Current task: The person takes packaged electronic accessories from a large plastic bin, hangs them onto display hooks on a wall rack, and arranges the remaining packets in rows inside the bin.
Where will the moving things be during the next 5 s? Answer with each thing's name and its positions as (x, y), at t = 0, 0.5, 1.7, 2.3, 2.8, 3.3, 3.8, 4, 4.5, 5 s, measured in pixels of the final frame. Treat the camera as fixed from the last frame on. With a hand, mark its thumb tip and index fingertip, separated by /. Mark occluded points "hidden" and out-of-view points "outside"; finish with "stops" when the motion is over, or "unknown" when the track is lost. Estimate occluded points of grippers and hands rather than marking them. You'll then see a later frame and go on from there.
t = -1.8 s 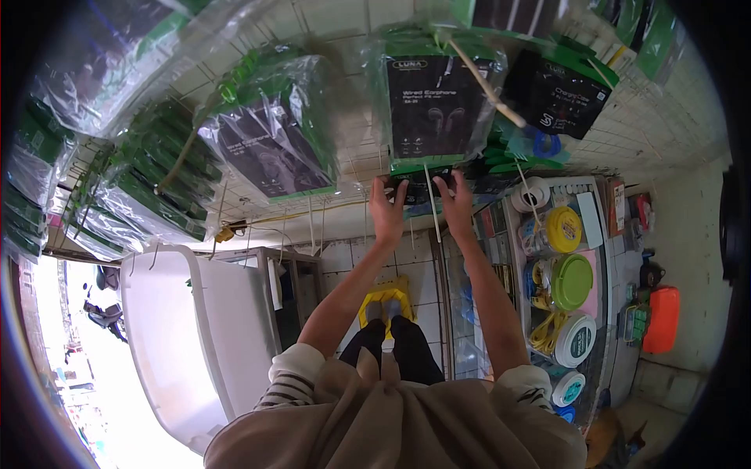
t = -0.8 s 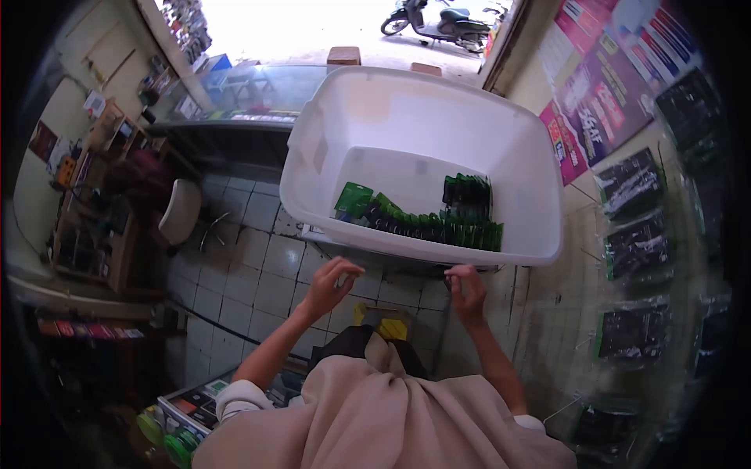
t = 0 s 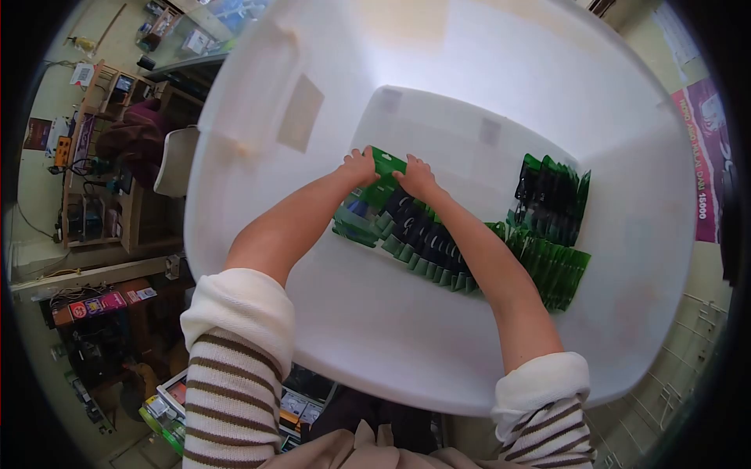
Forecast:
green and black charging cable packet: (374, 188) (387, 168) outside outside outside outside outside stops
left hand: (377, 180)/(366, 151) (387, 144)/(368, 133) unknown
right hand: (391, 174)/(406, 159) (414, 152)/(420, 153) unknown

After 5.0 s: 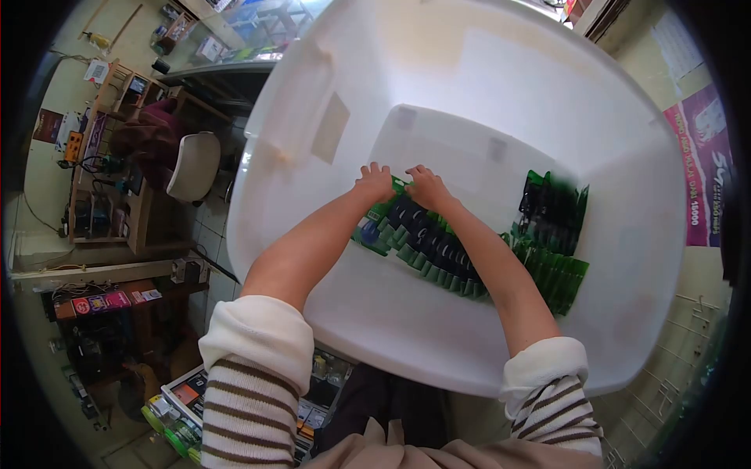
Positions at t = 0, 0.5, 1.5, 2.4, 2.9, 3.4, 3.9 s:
green and black charging cable packet: (375, 216) (379, 210) hidden outside outside outside outside

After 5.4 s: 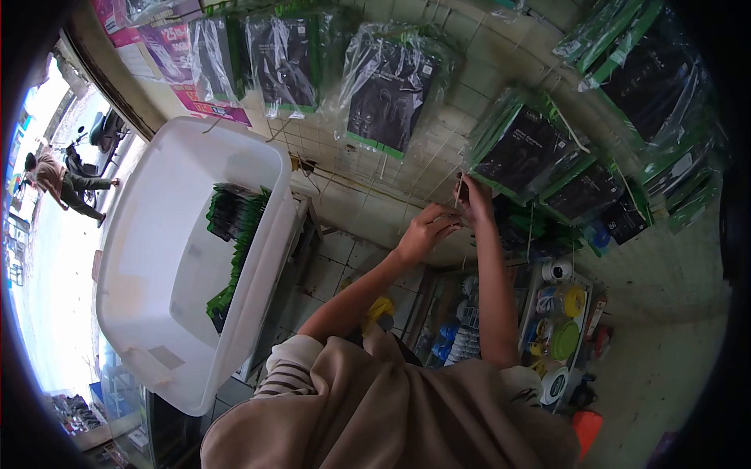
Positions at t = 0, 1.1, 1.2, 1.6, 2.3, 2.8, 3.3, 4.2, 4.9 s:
green Country Music packet: hidden (221, 319) (221, 319) (221, 319) (223, 320) (213, 304) (154, 265) (438, 249) (455, 177)
left hand: (456, 230)/(459, 221) (302, 371)/(301, 366) (299, 393)/(298, 389) (226, 380)/(222, 376) (228, 309)/(219, 305) (203, 301)/(199, 300) (130, 277)/(129, 276) (437, 239)/(431, 226) (443, 169)/(448, 159)
right hand: (465, 173)/(458, 177) (418, 321)/(422, 318) (398, 312)/(401, 309) (217, 321)/(219, 323) (225, 296)/(218, 291) (207, 292)/(205, 289) (145, 231)/(145, 223) (458, 248)/(464, 242) (476, 175)/(491, 164)

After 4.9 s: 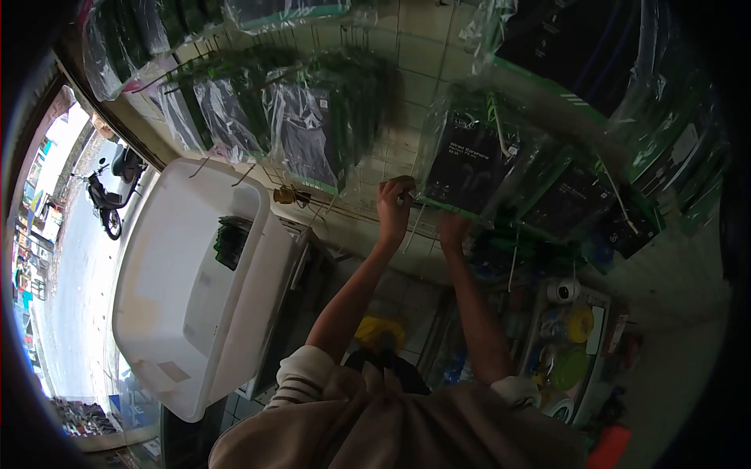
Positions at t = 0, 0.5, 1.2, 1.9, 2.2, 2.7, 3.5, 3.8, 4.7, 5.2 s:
green Country Music packet: hidden hidden hidden (248, 315) (229, 316) (175, 281) (390, 272) (398, 278) (405, 256) (421, 201)
left hand: (408, 195)/(410, 184) (323, 311)/(322, 300) (185, 319)/(186, 316) (236, 310)/(232, 311) (215, 305)/(211, 306) (151, 279)/(148, 281) (387, 265)/(379, 255) (397, 271)/(390, 257) (405, 239)/(398, 227) (412, 196)/(405, 180)
right hand: (448, 197)/(464, 183) (352, 301)/(352, 296) (189, 309)/(188, 308) (236, 303)/(234, 305) (214, 300)/(211, 301) (162, 265)/(160, 255) (396, 269)/(400, 262) (409, 275)/(413, 270) (417, 242)/(422, 235) (436, 200)/(455, 186)

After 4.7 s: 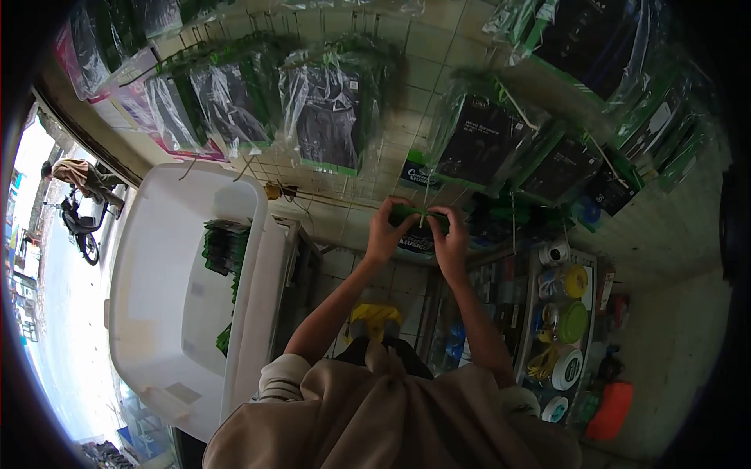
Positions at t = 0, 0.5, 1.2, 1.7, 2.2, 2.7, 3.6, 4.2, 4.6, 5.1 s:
green Country Music packet: (418, 232) (422, 180) (422, 177) (422, 177) (422, 177) (422, 177) (422, 177) (422, 177) (422, 177) hidden
green Country Music packet: hidden hidden hidden hidden hidden (246, 318) (212, 274) (404, 254) (420, 232) (425, 181)
left hand: (417, 216)/(409, 206) (414, 175)/(406, 161) (330, 376)/(323, 373) (278, 406)/(275, 403) (207, 321)/(205, 320) (236, 317)/(237, 318) (182, 263)/(179, 263) (395, 241)/(387, 235) (410, 218)/(405, 212) (414, 172)/(411, 163)
right hand: (431, 216)/(435, 210) (436, 178)/(453, 163) (417, 318)/(415, 312) (292, 340)/(287, 342) (206, 314)/(206, 313) (235, 310)/(232, 311) (215, 233)/(208, 224) (420, 247)/(424, 242) (433, 222)/(437, 219) (440, 179)/(452, 164)

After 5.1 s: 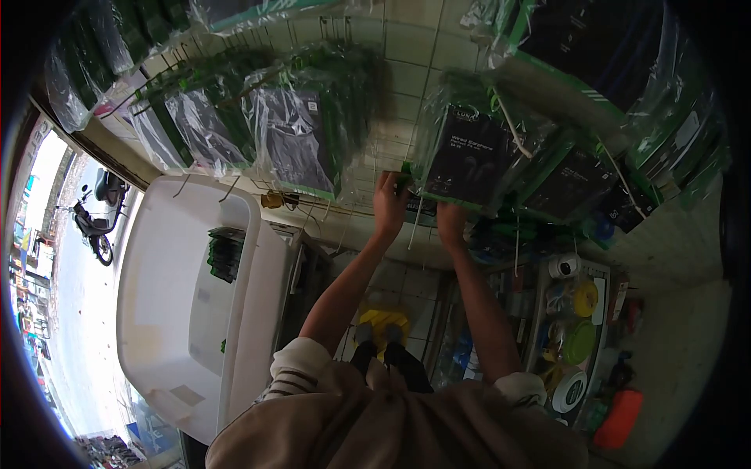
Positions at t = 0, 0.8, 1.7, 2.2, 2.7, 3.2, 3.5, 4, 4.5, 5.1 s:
green Country Music packet: hidden hidden hidden (252, 331) (229, 339) (160, 319) (177, 293) (334, 274) (392, 272) (416, 273)
left hand: (408, 185)/(405, 176) (314, 421)/(313, 419) (201, 334)/(201, 332) (245, 328)/(243, 335) (219, 330)/(215, 332) (150, 330)/(149, 335) (157, 299)/(153, 302) (319, 261)/(322, 256) (385, 257)/(382, 250) (409, 263)/(406, 257)
right hand: (438, 191)/(451, 175) (400, 332)/(397, 328) (206, 326)/(206, 328) (244, 324)/(238, 323) (215, 324)/(212, 323) (149, 300)/(142, 297) (165, 264)/(159, 257) (341, 250)/(339, 242) (412, 257)/(405, 249) (429, 264)/(435, 253)

